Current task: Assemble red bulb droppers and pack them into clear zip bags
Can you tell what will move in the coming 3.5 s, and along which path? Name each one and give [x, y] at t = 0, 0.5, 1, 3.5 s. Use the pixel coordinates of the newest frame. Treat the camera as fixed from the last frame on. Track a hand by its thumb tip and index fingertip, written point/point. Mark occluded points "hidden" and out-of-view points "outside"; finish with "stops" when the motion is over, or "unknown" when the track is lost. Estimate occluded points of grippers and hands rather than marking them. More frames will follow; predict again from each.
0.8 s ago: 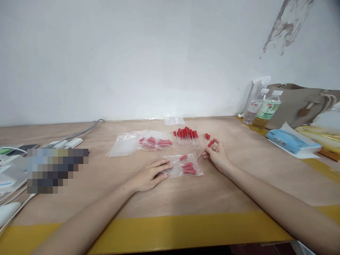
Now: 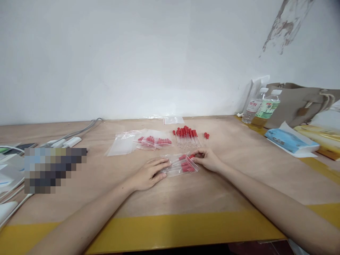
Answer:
clear zip bag with red droppers: [180, 165] [180, 164] [181, 166] [156, 140]
left hand: [166, 175]/[172, 164] [166, 175]/[172, 164] [166, 175]/[171, 161] [166, 180]/[174, 172]
right hand: [191, 160]/[191, 157] [190, 159]/[190, 160] [188, 160]/[189, 160] [210, 134]/[208, 135]

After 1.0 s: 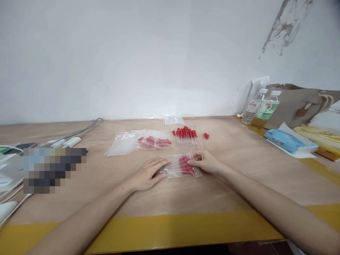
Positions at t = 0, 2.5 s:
clear zip bag with red droppers: [181, 166] [155, 140]
left hand: [165, 175]/[171, 161] [166, 180]/[173, 172]
right hand: [188, 161]/[189, 160] [210, 134]/[208, 136]

